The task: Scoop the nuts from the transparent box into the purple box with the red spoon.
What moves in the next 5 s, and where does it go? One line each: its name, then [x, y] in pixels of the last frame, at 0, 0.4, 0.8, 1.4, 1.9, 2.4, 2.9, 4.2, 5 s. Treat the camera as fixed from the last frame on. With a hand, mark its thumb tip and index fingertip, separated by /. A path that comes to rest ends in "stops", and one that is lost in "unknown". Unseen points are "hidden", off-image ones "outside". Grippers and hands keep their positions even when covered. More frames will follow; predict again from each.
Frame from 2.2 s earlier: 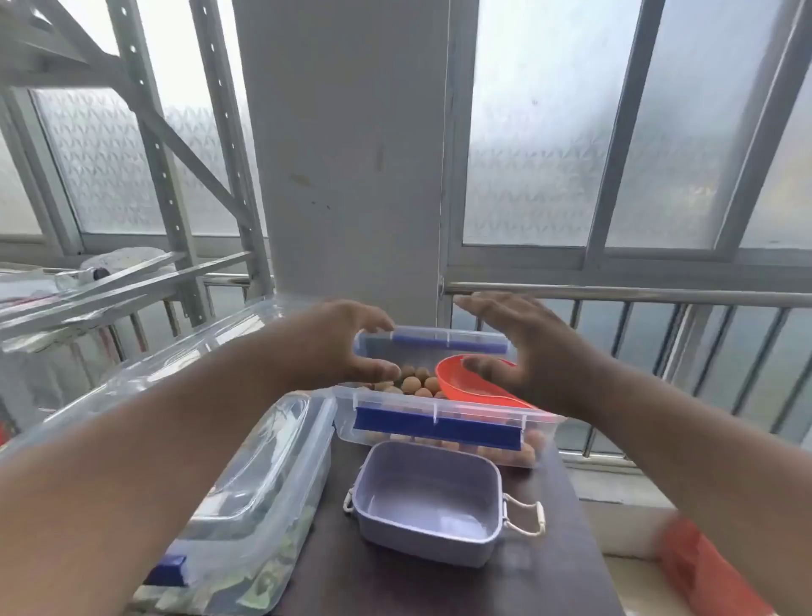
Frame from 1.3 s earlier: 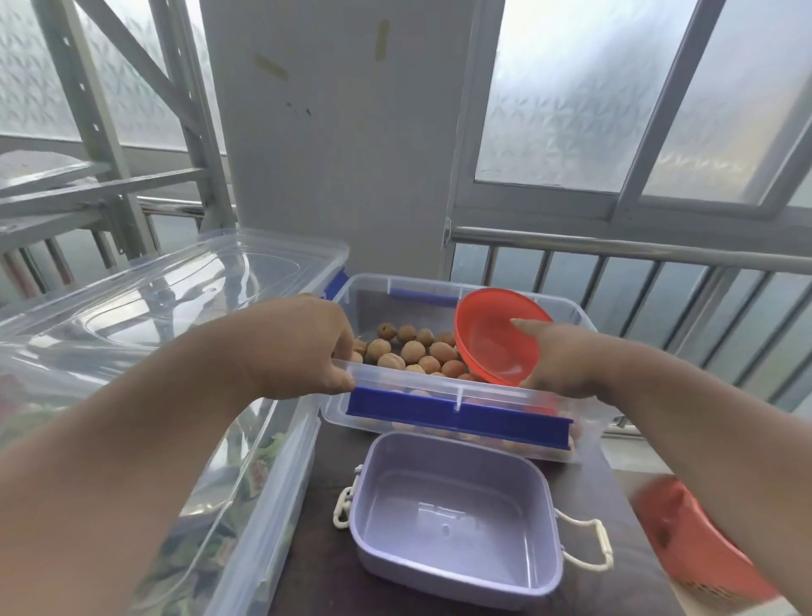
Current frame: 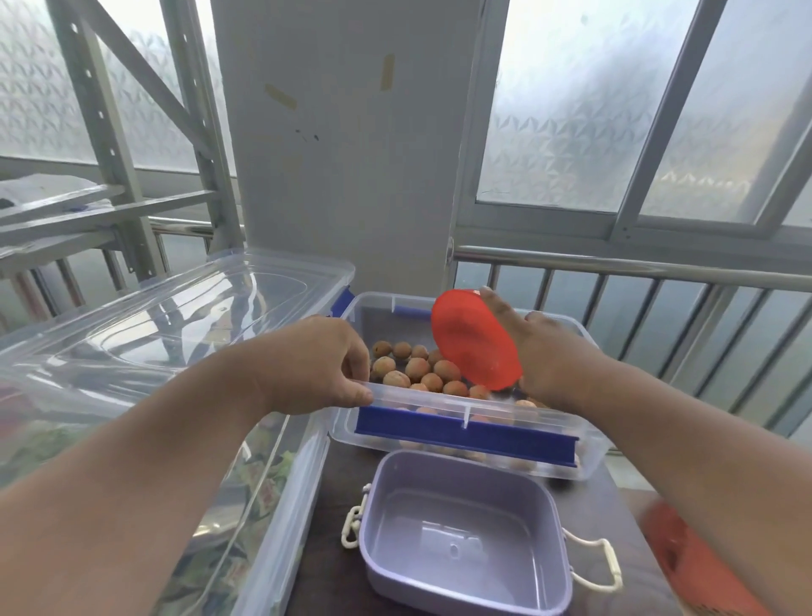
red plastic scoop: [475, 339] [457, 349] [434, 355] [441, 356] [453, 324] [477, 357] [474, 464] [507, 364] [470, 303]
scoopful of walnuts: hidden hidden [410, 377] [412, 370] [419, 331] [437, 376] [443, 489] [423, 548] [423, 548]
left hand: [375, 392]/[364, 395] [374, 391]/[364, 394] [372, 390]/[366, 391] [379, 383]/[385, 357] [414, 359]/[402, 282] [394, 346]/[403, 315] [379, 361]/[393, 343] [374, 387]/[390, 388] [389, 376]/[394, 372]
right hand: [506, 381]/[484, 282] [489, 398]/[471, 300] [454, 411]/[448, 317] [458, 390]/[461, 334] [480, 376]/[485, 300] [518, 441]/[522, 312] [529, 574]/[539, 391] [549, 471]/[586, 323] [488, 359]/[515, 250]

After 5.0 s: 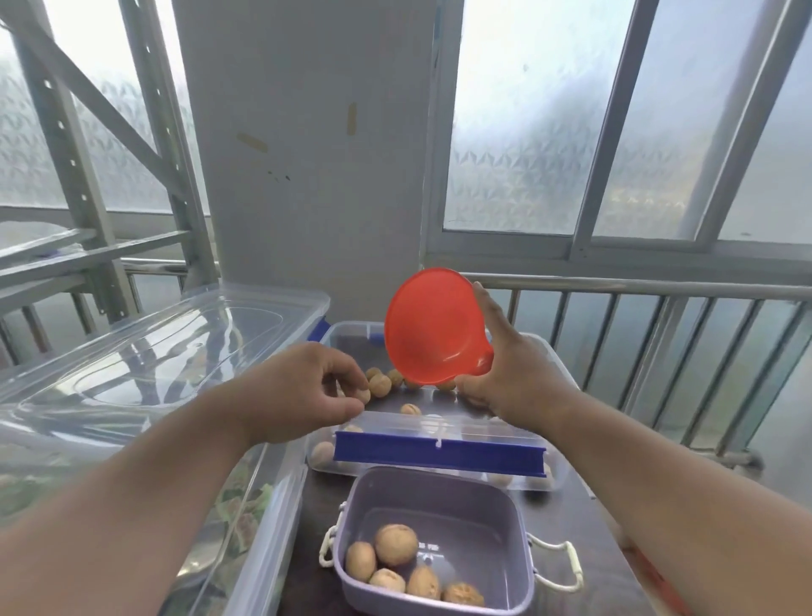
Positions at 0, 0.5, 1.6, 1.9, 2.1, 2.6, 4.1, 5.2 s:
red plastic scoop: [436, 326] [388, 350] [391, 386] [397, 392] [395, 393] [394, 359] [446, 479] [430, 342]
scoopful of walnuts: hidden hidden hidden hidden hidden [379, 378] [415, 513] [433, 531]
left hand: [363, 402]/[368, 397] [368, 425]/[338, 369] [367, 427]/[339, 375] [368, 427]/[342, 364] [366, 429]/[341, 363] [371, 422]/[363, 324] [372, 446]/[409, 403] [361, 340]/[361, 336]
right hand: [457, 379]/[474, 276] [442, 362]/[387, 309] [436, 431]/[396, 343] [434, 441]/[404, 371] [419, 439]/[401, 381] [455, 404]/[417, 344] [511, 537]/[476, 418] [486, 419]/[488, 288]

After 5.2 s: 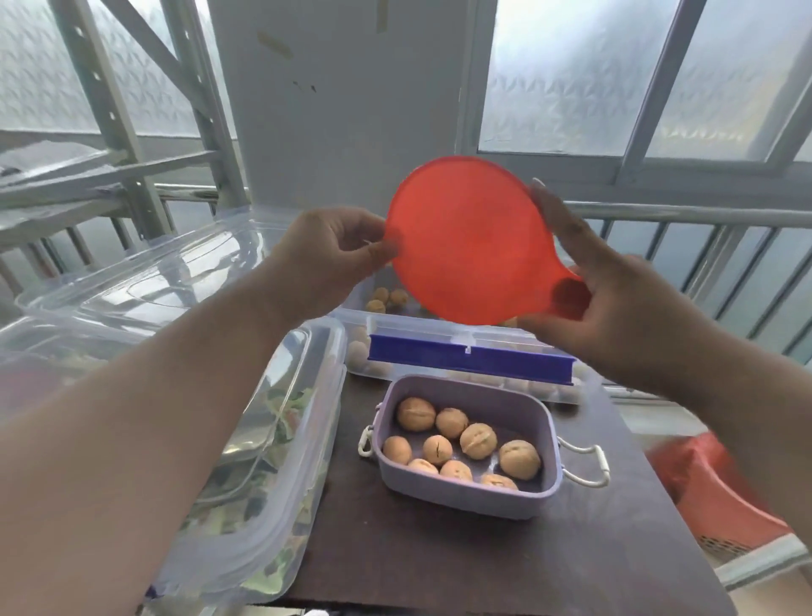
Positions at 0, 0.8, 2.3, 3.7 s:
red plastic scoop: [471, 241] [408, 272] [407, 307] [421, 266]
left hand: [397, 246]/[397, 244] [372, 304]/[382, 304] [330, 302]/[339, 298] [361, 248]/[356, 214]
right hand: [524, 322]/[538, 178] [456, 274]/[395, 233] [442, 337]/[414, 310] [475, 300]/[447, 255]

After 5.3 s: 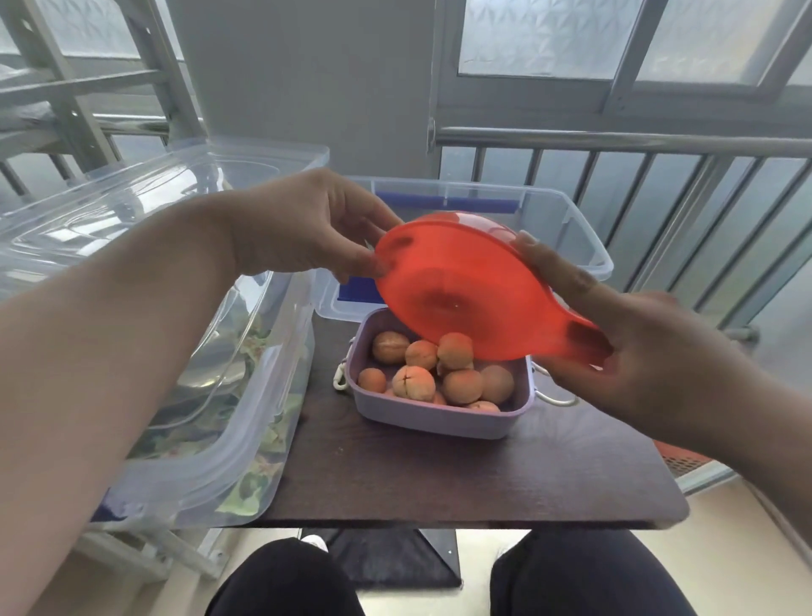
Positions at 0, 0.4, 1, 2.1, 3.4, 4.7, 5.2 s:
red plastic scoop: [464, 290] [458, 269] [425, 287] [457, 196] [405, 203] [367, 226] [377, 225]
left hand: [391, 274]/[411, 244] [371, 250]/[397, 225] [362, 258]/[377, 238] [364, 211]/[394, 168] [353, 252]/[369, 255] [314, 243]/[303, 246] [304, 226]/[308, 227]
right hand: [534, 362]/[514, 224] [546, 358]/[524, 205] [506, 374]/[482, 215] [504, 283]/[535, 128] [462, 219]/[397, 175] [413, 214]/[341, 194] [420, 223]/[367, 180]

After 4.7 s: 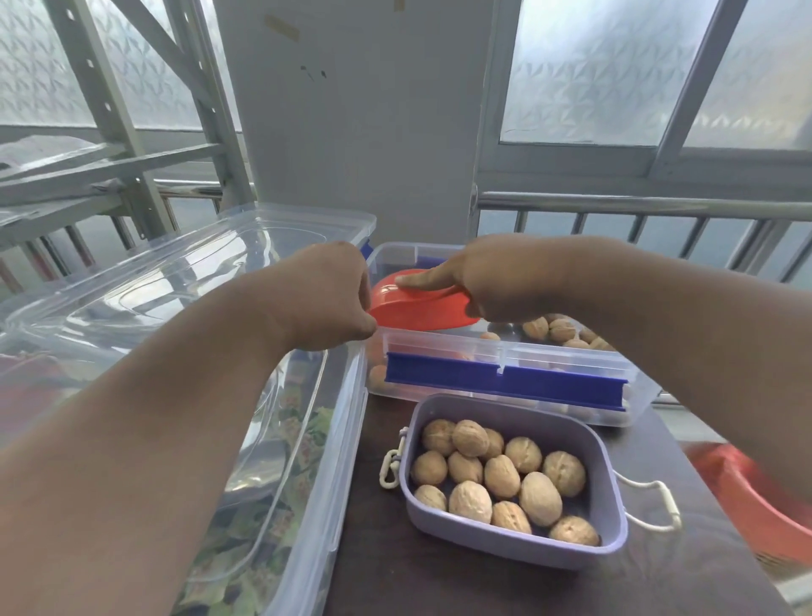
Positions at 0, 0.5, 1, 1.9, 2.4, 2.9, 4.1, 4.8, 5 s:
red plastic scoop: [419, 302] [430, 303] [429, 317] [501, 303] [464, 322] [471, 311] [559, 335] [570, 393] [591, 390]
scoopful of walnuts: hidden hidden hidden hidden hidden hidden [514, 362] [527, 457] [516, 479]
left hand: [366, 323]/[354, 326] [356, 305]/[360, 306] [347, 303]/[359, 306] [351, 310]/[361, 314] [349, 311]/[356, 315] [357, 316]/[376, 297] [454, 320]/[467, 284] [456, 349]/[476, 325] [461, 351]/[476, 325]
right hand: [468, 291]/[393, 269] [477, 303]/[422, 256] [484, 299]/[415, 265] [577, 266]/[510, 258] [538, 305]/[489, 296] [540, 339]/[526, 338] [654, 421]/[625, 252] [679, 510]/[681, 330] [708, 499]/[707, 326]

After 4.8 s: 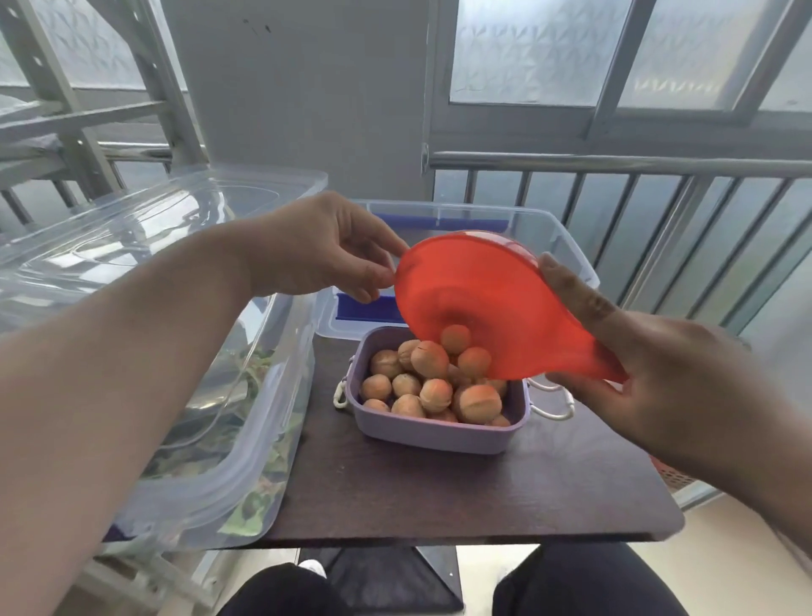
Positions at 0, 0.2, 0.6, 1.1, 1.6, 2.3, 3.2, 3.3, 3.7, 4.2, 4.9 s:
red plastic scoop: [480, 304] [492, 296] [501, 296] [527, 206] [480, 191] [467, 244] [409, 254] [397, 253] [380, 263] [381, 252] [392, 203]
scoopful of walnuts: [454, 367] [445, 385] stops
left hand: [391, 278]/[410, 259] [394, 278]/[410, 258] [391, 277]/[406, 260] [388, 273]/[403, 258] [391, 270]/[393, 234] [386, 274]/[398, 277] [391, 277]/[372, 233] [390, 277]/[368, 226] [383, 277]/[355, 210] [383, 274]/[355, 216] [349, 195]/[329, 151]
right hand: [559, 386]/[559, 243] [577, 373]/[572, 234] [583, 393]/[584, 235] [554, 293]/[611, 154] [511, 241]/[527, 138] [512, 269]/[476, 194] [465, 288]/[415, 221] [449, 285]/[399, 225] [406, 294]/[402, 299] [383, 287]/[391, 261] [425, 255]/[434, 169]

